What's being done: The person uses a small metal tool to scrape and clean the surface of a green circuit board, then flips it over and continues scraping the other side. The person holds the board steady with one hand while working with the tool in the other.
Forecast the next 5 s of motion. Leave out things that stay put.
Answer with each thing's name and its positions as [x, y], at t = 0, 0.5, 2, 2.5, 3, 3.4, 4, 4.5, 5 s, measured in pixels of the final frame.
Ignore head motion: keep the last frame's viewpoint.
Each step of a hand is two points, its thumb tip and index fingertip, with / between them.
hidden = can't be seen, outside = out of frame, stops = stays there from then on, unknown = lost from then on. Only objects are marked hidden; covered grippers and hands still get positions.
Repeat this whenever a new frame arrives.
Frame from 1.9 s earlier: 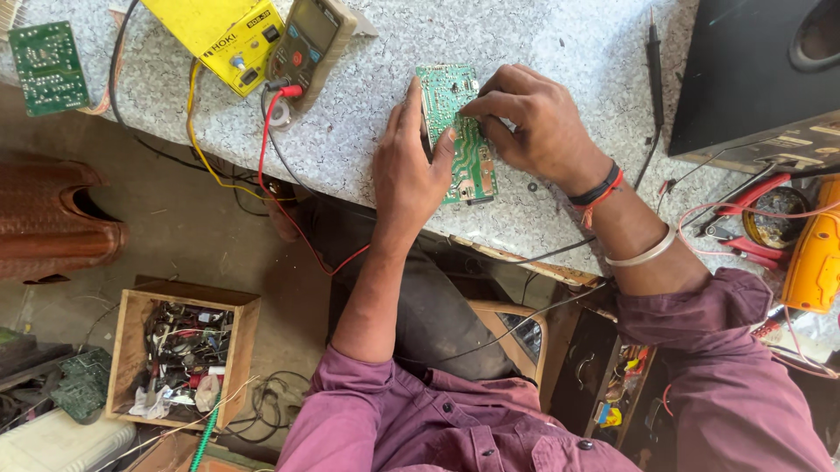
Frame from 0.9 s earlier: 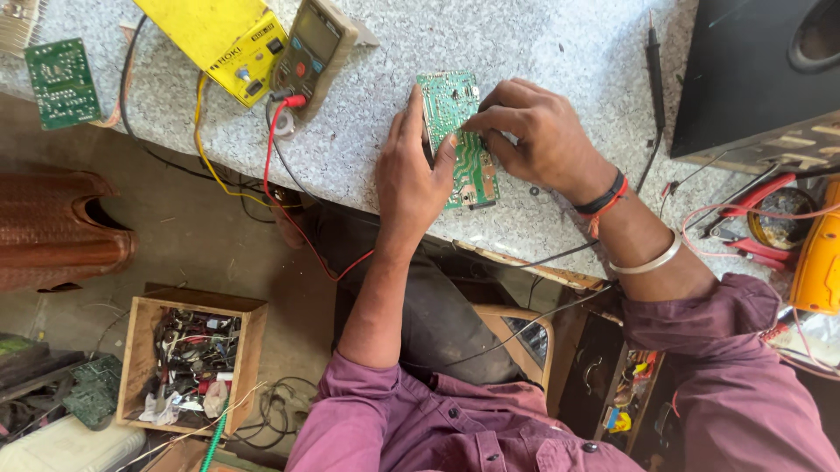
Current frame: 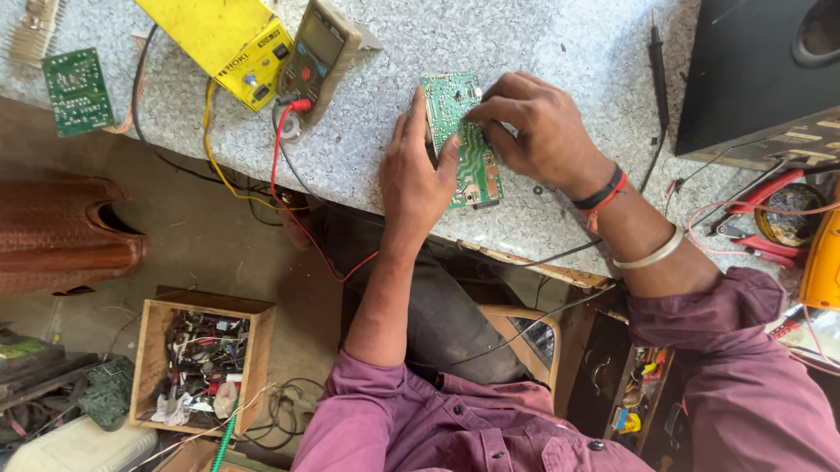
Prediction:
small metal scraping tool: [488, 123] [487, 130] [481, 133] [482, 128] [487, 129] [482, 128] [482, 124] [484, 131] [513, 102]
right hand: [491, 124]/[472, 120] [490, 131]/[471, 126] [478, 137]/[463, 127] [484, 132]/[467, 125] [483, 133]/[466, 125] [480, 132]/[465, 123] [479, 127]/[468, 118] [485, 136]/[469, 127] [503, 101]/[488, 93]

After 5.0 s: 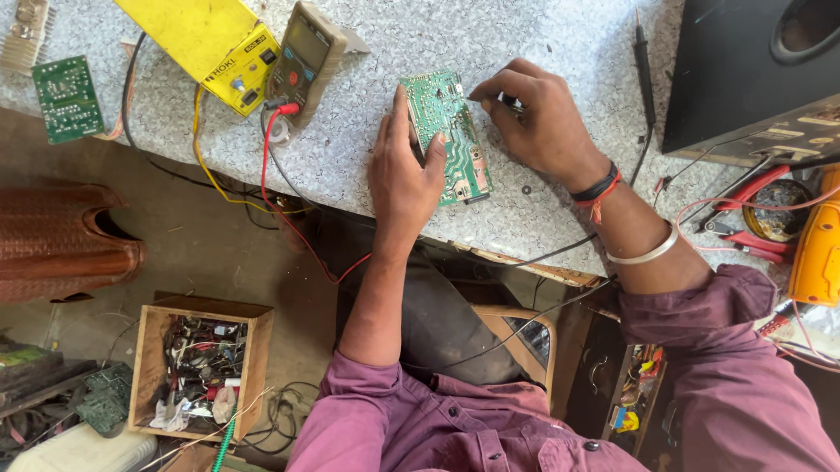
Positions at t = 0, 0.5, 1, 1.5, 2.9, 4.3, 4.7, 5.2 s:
small metal scraping tool: [500, 102] [492, 107] [493, 112] [492, 122] [499, 116] [517, 96] stops
left hand: [442, 138]/[397, 85] [446, 136]/[398, 84] [439, 139]/[399, 85] [440, 141]/[403, 88] [441, 143]/[404, 92] [464, 157]/[459, 108] [466, 156]/[445, 104] [462, 159]/[459, 113]
right hand: [490, 102]/[476, 94] [491, 110]/[472, 105] [487, 121]/[471, 111] [479, 130]/[465, 122] [481, 127]/[467, 118] [506, 100]/[492, 91] stops

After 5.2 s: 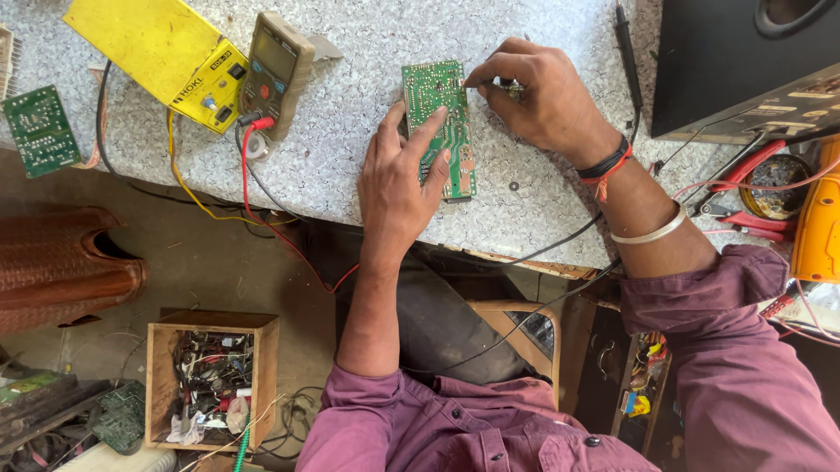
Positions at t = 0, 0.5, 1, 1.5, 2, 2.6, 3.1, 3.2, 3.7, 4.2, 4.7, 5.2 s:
long green circuit board: [438, 131] [441, 133] [433, 146] stops
small metal scraping tool: [499, 87] [487, 100] [473, 111] [475, 112] [469, 120] [468, 113] [468, 114] [470, 117] [469, 111] [470, 110] [471, 113] [468, 122]
left hand: [448, 156]/[440, 109] [451, 169]/[410, 92] [444, 161]/[417, 101] stops
right hand: [486, 90]/[473, 82] [480, 107]/[463, 100] [471, 118]/[450, 111] [467, 113]/[453, 110] [466, 123]/[455, 114] [463, 116]/[454, 108] [462, 116]/[453, 109] [466, 116]/[453, 112] [464, 111]/[454, 107] [463, 113]/[455, 107] [463, 115]/[456, 110] [457, 125]/[451, 119]

